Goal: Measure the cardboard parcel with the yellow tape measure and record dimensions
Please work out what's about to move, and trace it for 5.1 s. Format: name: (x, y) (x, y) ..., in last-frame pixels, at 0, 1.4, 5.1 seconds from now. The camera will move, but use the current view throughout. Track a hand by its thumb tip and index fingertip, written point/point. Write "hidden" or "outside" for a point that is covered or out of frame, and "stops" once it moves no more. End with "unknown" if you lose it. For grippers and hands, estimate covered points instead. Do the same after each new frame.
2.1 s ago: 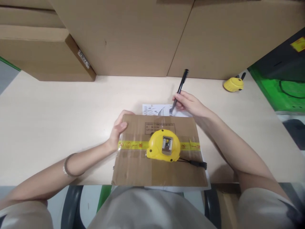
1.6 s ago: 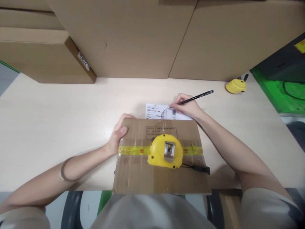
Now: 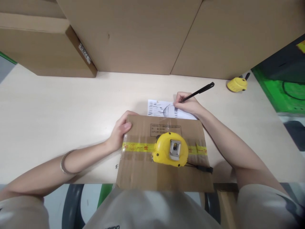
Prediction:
yellow tape measure with metal clip: (171, 149) (171, 149) (182, 101)
black pen: (195, 94) (176, 96) hidden
left hand: (130, 122)/(137, 120) (130, 122)/(136, 110) (161, 190)/(188, 187)
right hand: (170, 106)/(178, 104) (172, 105)/(187, 106) (183, 102)/(171, 104)

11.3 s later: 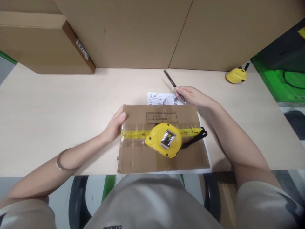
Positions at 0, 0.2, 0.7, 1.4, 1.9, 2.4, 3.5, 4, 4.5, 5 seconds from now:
black pen: (174, 86) (190, 79) (190, 90) (188, 90) (188, 90) (190, 86) (202, 84) (201, 86) (198, 84) (197, 83)
right hand: (173, 87)/(178, 97) (171, 88)/(177, 91) (167, 90)/(167, 96) (166, 88)/(166, 97) (167, 87)/(167, 98) (170, 84)/(168, 98) (171, 93)/(182, 94) (171, 93)/(180, 97) (173, 96)/(181, 97) (174, 97)/(180, 98)

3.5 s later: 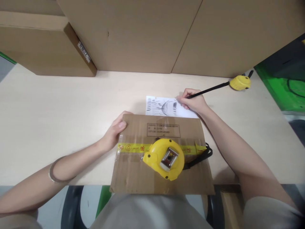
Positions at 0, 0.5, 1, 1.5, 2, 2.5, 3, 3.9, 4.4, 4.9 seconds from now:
yellow tape measure with metal clip: (165, 158) (165, 158) (165, 158) (165, 158) (165, 158) (165, 158) (165, 158) (165, 158) (162, 162) (120, 147)
black pen: (206, 91) (205, 92) (202, 90) (201, 89) (204, 90) (204, 88) (201, 92) (175, 99) (177, 104) (177, 104)
left hand: (125, 121)/(132, 121) (125, 119)/(132, 121) (126, 120)/(132, 120) (125, 120)/(131, 120) (125, 120)/(132, 122) (125, 120)/(132, 122) (126, 120)/(133, 121) (124, 122)/(130, 112) (111, 118)/(134, 127) unknown
right hand: (174, 98)/(185, 100) (173, 99)/(183, 103) (176, 102)/(184, 103) (176, 102)/(183, 104) (178, 102)/(186, 104) (175, 98)/(178, 99) (173, 103)/(180, 106) (177, 105)/(189, 109) (153, 188)/(162, 151) (116, 153)/(102, 142)

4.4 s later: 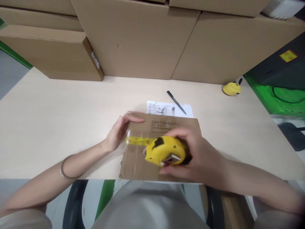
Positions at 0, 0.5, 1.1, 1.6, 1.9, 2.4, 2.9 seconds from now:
yellow tape measure with metal clip: (165, 151) (130, 137) (235, 143) (212, 137) (124, 144) (200, 183) hidden
right hand: (158, 172)/(166, 140) (128, 142)/(116, 132) (217, 149)/(214, 136) (193, 145)/(188, 127) (130, 144)/(111, 136) (206, 186)/(195, 192) unknown

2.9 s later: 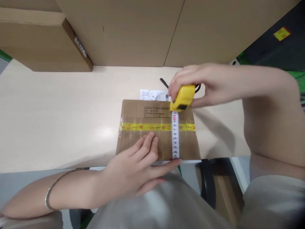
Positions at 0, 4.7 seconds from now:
left hand: (165, 182)/(181, 157) (128, 107)/(130, 106)

